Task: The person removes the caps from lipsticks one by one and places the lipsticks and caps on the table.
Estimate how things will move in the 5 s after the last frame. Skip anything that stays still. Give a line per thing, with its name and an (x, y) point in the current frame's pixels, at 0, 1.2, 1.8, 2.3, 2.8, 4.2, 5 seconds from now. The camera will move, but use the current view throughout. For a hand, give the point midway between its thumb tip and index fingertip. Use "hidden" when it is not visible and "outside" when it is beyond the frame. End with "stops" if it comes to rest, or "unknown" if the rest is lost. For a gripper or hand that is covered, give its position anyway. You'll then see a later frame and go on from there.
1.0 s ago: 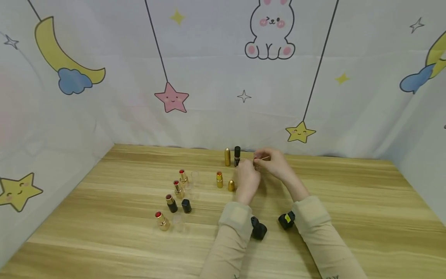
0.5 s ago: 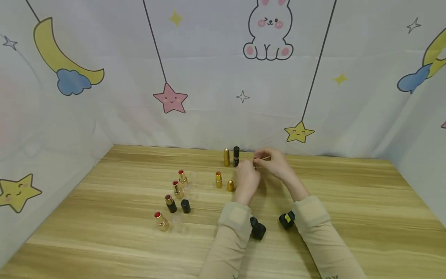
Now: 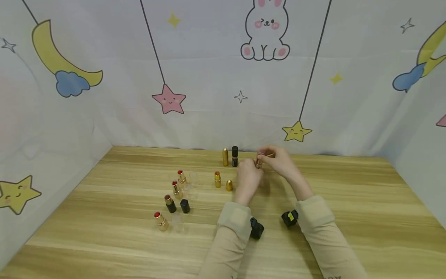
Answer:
gold lipstick with red tip: (258, 164) (259, 170) (250, 178) (249, 182) (242, 186) (211, 191) (213, 193)
clear plastic cap: (260, 159) (261, 164) (254, 170) (254, 174) (252, 173) (232, 189) (227, 195)
left hand: (254, 170) (257, 173) (247, 182) (246, 186) (240, 191) (209, 195) (206, 195)
right hand: (254, 154) (254, 155) (249, 160) (249, 163) (248, 163) (226, 185) (221, 193)

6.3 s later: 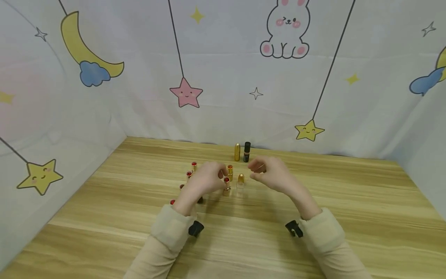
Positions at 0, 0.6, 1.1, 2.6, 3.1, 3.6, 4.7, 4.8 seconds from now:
black lipstick with pink tip: (246, 158) (246, 158) (246, 158) (251, 161) (252, 158) (252, 152) (261, 154) (261, 154)
black lipstick cap: (247, 147) (247, 147) (247, 147) (252, 151) (256, 149) (258, 141) (267, 146) (268, 145)
left hand: (224, 181) (234, 151) (239, 153) (242, 156) (246, 158) (250, 153) (258, 155) (259, 155)
right hand: (245, 171) (251, 153) (245, 143) (246, 151) (249, 150) (251, 142) (261, 142) (261, 142)

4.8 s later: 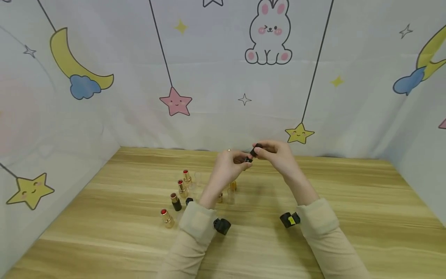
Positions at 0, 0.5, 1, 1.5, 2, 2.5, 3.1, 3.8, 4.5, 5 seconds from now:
black lipstick with pink tip: (249, 159) (248, 165) (243, 172) (231, 179) (220, 195) (218, 206) (217, 210) stops
black lipstick cap: (256, 150) (258, 153) (261, 157) (256, 170) (242, 187) (234, 200) (233, 207) (235, 211) stops
left hand: (248, 160) (246, 168) (241, 175) (232, 180) (220, 197) (213, 206) (213, 210) (212, 211) (213, 210) (213, 195)
right hand: (250, 147) (251, 150) (254, 153) (249, 166) (234, 186) (227, 200) (226, 207) (227, 213) (226, 211) (231, 202)

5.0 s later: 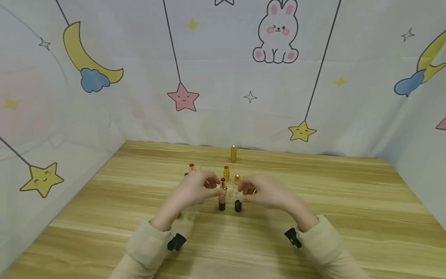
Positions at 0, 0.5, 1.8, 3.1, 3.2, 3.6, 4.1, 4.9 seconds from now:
gold bullet-style lipstick: (233, 158) (233, 158) (233, 158) (235, 156) (235, 156) (235, 153) (235, 144) (241, 142)
gold bullet-shaped cap: (233, 149) (233, 149) (233, 149) (235, 148) (235, 149) (236, 144) (238, 138) (246, 136)
left hand: (219, 188) (216, 164) (226, 152) (231, 159) (231, 159) (230, 155) (232, 148) (237, 145)
right hand: (236, 195) (244, 166) (232, 145) (228, 148) (229, 148) (229, 145) (232, 138) (239, 135)

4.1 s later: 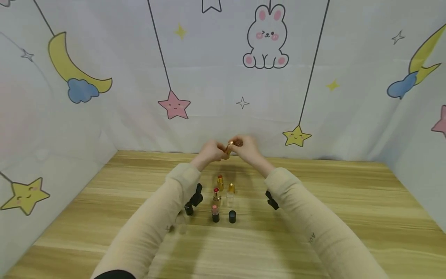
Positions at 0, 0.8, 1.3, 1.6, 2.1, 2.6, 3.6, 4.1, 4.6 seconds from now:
gold bullet-style lipstick: (227, 151) (232, 150) (232, 164) (231, 176) (230, 195) (232, 208) (215, 220) (213, 227) (211, 229)
gold bullet-shaped cap: (231, 145) (237, 143) (239, 156) (239, 168) (239, 186) (242, 197) (236, 216) (231, 228) (227, 234)
left hand: (225, 154) (229, 152) (229, 166) (229, 178) (230, 197) (231, 210) (214, 223) (209, 228) (208, 231)
right hand: (225, 144) (231, 142) (232, 155) (233, 166) (234, 183) (237, 192) (230, 213) (224, 226) (220, 233)

